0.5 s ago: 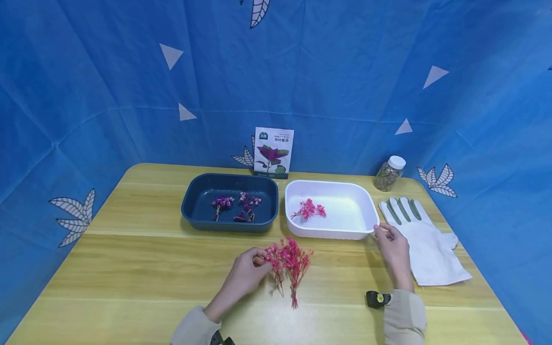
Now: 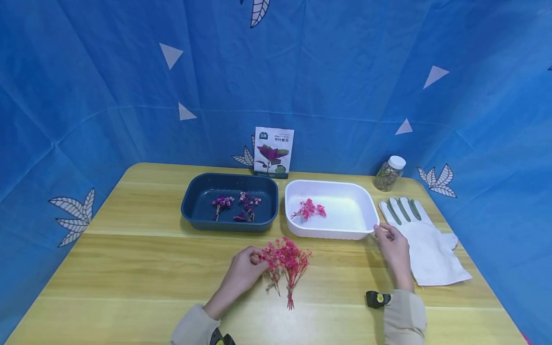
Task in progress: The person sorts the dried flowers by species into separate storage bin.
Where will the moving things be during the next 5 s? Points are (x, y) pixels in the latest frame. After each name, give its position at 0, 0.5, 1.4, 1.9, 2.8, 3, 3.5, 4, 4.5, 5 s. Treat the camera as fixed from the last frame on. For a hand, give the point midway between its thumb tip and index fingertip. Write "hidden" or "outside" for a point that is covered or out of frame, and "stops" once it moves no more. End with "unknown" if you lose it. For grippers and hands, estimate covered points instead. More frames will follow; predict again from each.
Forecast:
small pink dried flower sprig: (271, 259) (273, 256) (270, 258) (273, 254) (284, 239) (290, 226) (303, 207) (314, 215) stops
left hand: (268, 259) (270, 255) (267, 256) (269, 253) (278, 236) (285, 227) (297, 206) (297, 205) (283, 220) (278, 247)

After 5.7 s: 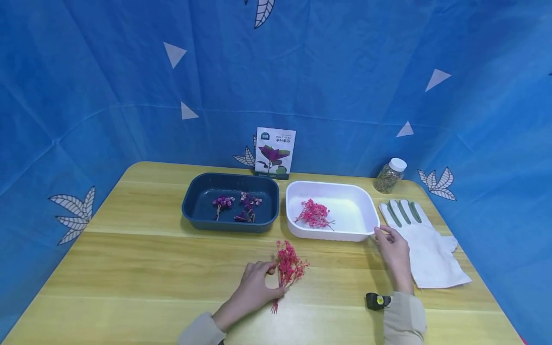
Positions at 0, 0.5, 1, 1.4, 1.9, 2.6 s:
red-pink dried flower bunch: (290, 267) (288, 262) (295, 261) (311, 232) (318, 202) (317, 205)
left hand: (284, 275) (282, 277) (286, 274) (299, 251) (309, 213) (307, 207)

